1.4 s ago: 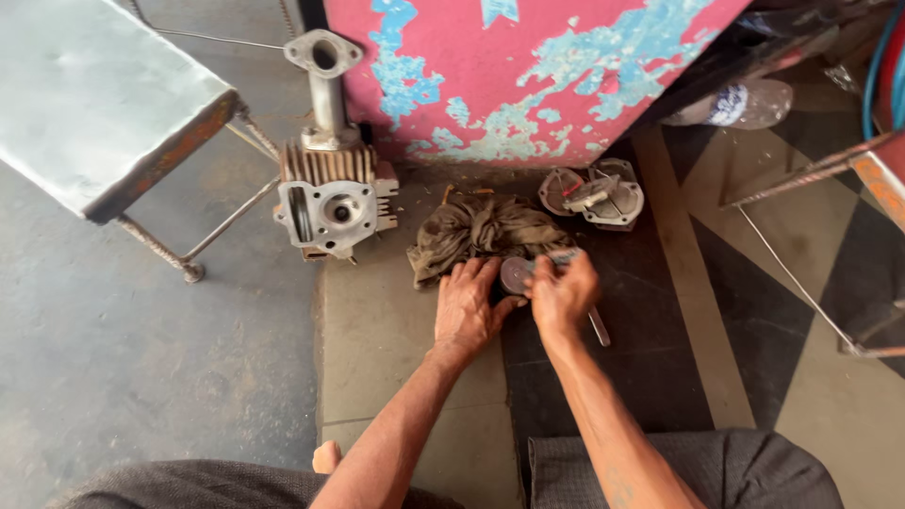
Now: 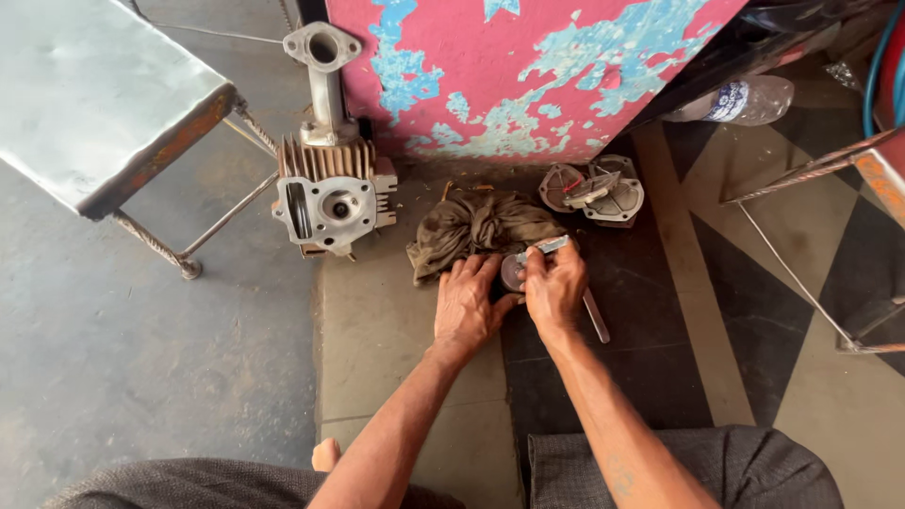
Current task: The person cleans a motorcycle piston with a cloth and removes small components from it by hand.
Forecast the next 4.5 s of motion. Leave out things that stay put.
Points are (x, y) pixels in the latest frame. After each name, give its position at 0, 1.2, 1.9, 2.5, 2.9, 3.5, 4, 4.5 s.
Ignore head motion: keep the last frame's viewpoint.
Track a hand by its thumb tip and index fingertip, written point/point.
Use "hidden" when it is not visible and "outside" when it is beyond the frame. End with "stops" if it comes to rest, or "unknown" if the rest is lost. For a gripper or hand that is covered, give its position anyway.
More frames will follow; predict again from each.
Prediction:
short flat metal scraper blade: (546, 247) (529, 239) (541, 238) (553, 241) (551, 251) (557, 255) (558, 271) (556, 275)
right hand: (531, 253)/(535, 248) (516, 254)/(516, 254) (534, 246)/(532, 245) (544, 254)/(544, 256) (541, 265)/(539, 267) (546, 263)/(544, 262) (542, 273)/(543, 271) (533, 276)/(539, 274)

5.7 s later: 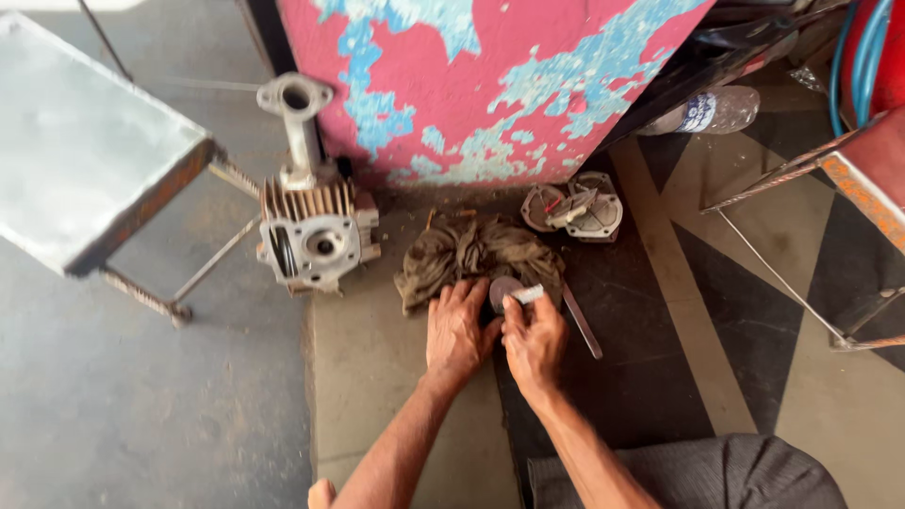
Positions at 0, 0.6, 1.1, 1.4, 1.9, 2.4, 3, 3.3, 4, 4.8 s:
small round metal piston: (505, 294) (507, 299) (491, 291) stops
short flat metal scraper blade: (526, 294) (546, 285) (525, 286) (510, 286) (502, 288) (507, 292) (513, 296) (516, 297) (508, 290) (508, 289)
left hand: (500, 324)/(485, 278) (517, 328)/(494, 275) (507, 316)/(479, 269) (479, 334)/(471, 278) (489, 320)/(476, 269) (495, 318)/(477, 269) (498, 317)/(480, 268) (505, 321)/(479, 274) (500, 318)/(474, 273) (501, 315)/(474, 269)
right hand: (505, 298)/(508, 301) (530, 293)/(538, 274) (511, 282)/(520, 282) (517, 291)/(511, 278) (500, 293)/(495, 276) (507, 298)/(504, 279) (511, 302)/(511, 287) (510, 299)/(510, 285) (512, 291)/(509, 282) (514, 292)/(510, 281)

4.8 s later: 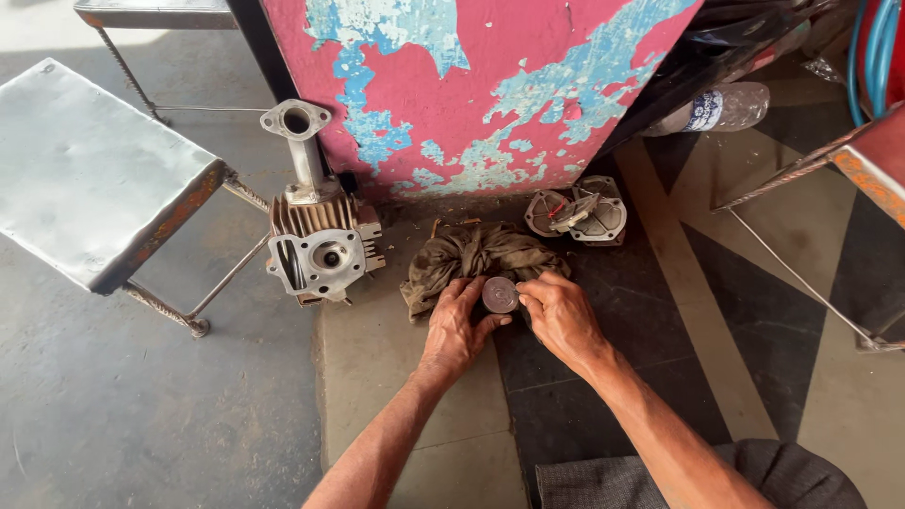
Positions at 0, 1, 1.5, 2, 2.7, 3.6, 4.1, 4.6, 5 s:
right hand: (524, 297)/(519, 286) (521, 292)/(517, 283) (502, 292)/(498, 284) (509, 295)/(505, 285) stops

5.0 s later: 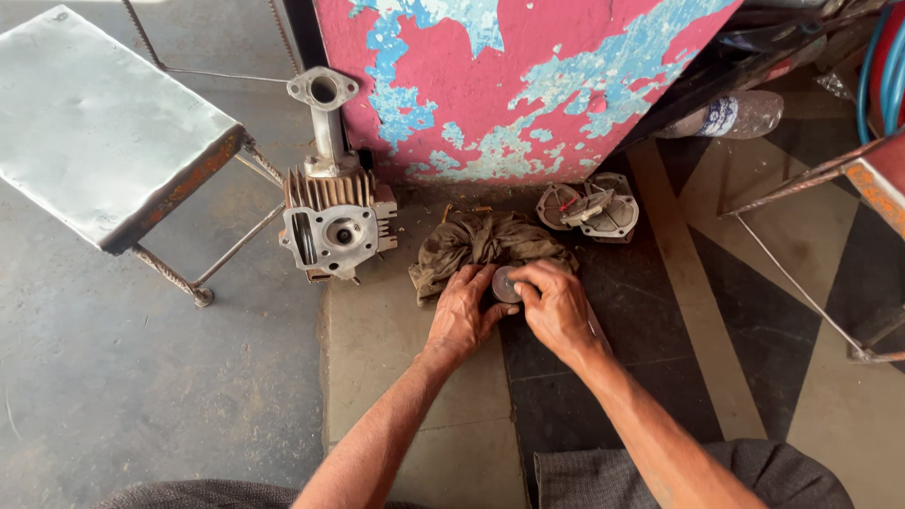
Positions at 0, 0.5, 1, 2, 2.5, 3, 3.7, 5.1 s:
short flat metal scraper blade: (515, 281) (515, 282) (540, 279) (515, 278) (515, 279) (514, 281) (510, 274) (503, 288)

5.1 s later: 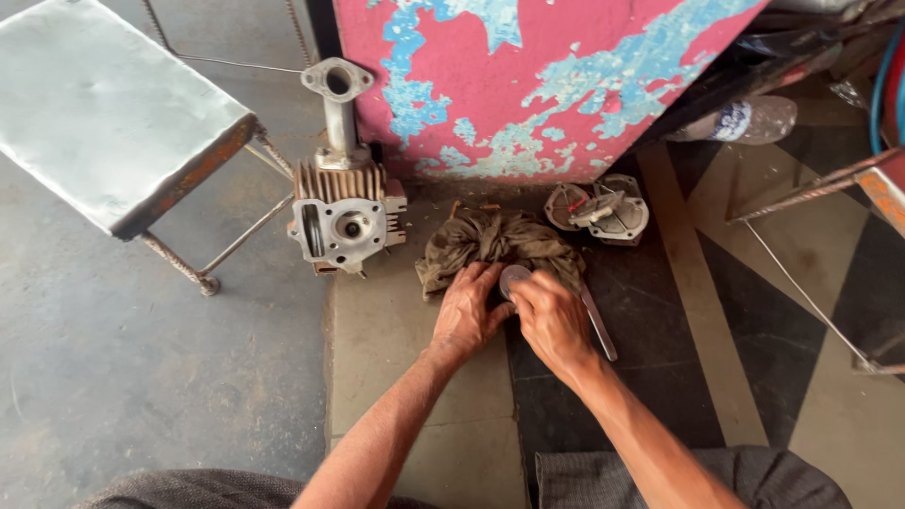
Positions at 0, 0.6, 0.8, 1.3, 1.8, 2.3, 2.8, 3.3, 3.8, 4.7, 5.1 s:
small round metal piston: (513, 280) (517, 288) (516, 287) (488, 270) (494, 296) (496, 293) (495, 286) (503, 276) (503, 280) (516, 299) (514, 290)
short flat metal scraper blade: (513, 288) (524, 275) (572, 289) (570, 310) (533, 298) (530, 293) (543, 299) (540, 297) (545, 298) (541, 286) (537, 295)
left hand: (508, 309)/(498, 261) (520, 315)/(498, 270) (524, 316)/(497, 265) (497, 279)/(459, 269) (488, 292)/(496, 278) (511, 308)/(493, 272) (479, 272)/(488, 276) (483, 260)/(517, 278) (484, 264)/(516, 280) (502, 279)/(509, 283) (527, 283)/(496, 261)
right hand: (516, 295)/(513, 285) (523, 272)/(523, 265) (576, 297)/(571, 289) (576, 321)/(568, 305) (546, 307)/(536, 298) (536, 303)/(526, 287) (547, 302)/(542, 282) (548, 306)/(542, 292) (551, 305)/(545, 291) (546, 289)/(544, 276) (549, 292)/(542, 288)

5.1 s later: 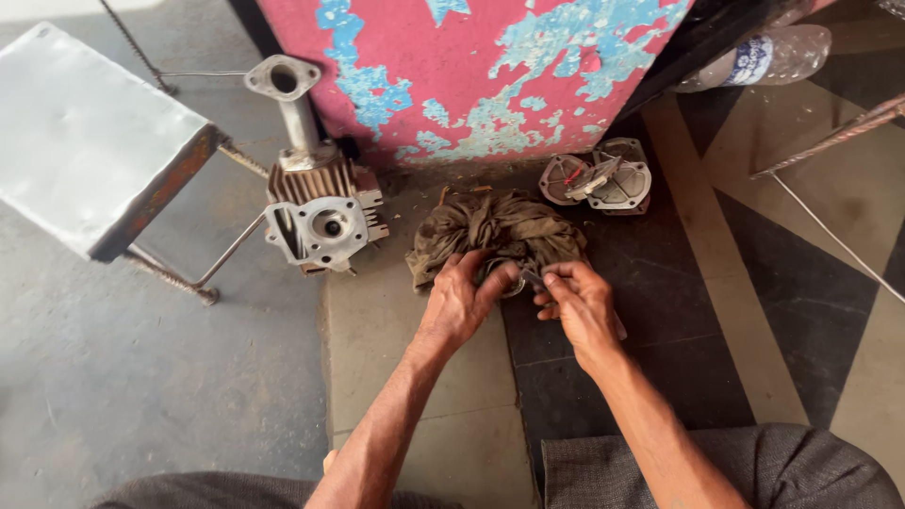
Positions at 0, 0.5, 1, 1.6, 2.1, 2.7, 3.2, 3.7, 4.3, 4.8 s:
short flat metal scraper blade: (537, 280) (534, 261) (522, 258) (520, 258) (520, 258) (522, 258) (528, 266) (530, 279) (520, 285) (513, 289)
left hand: (516, 270)/(488, 249) (511, 298)/(483, 253) (512, 299)/(483, 250) (513, 296)/(484, 246) (514, 299)/(486, 249) (513, 297)/(488, 251) (513, 297)/(487, 248) (510, 301)/(492, 242) stops
right hand: (548, 277)/(543, 273) (544, 262)/(535, 252) (524, 258)/(521, 248) (527, 257)/(519, 252) (525, 255)/(521, 249) (527, 256)/(527, 252) (529, 264)/(526, 255) (536, 282)/(531, 276) (526, 290)/(523, 278) (521, 294)/(516, 283)

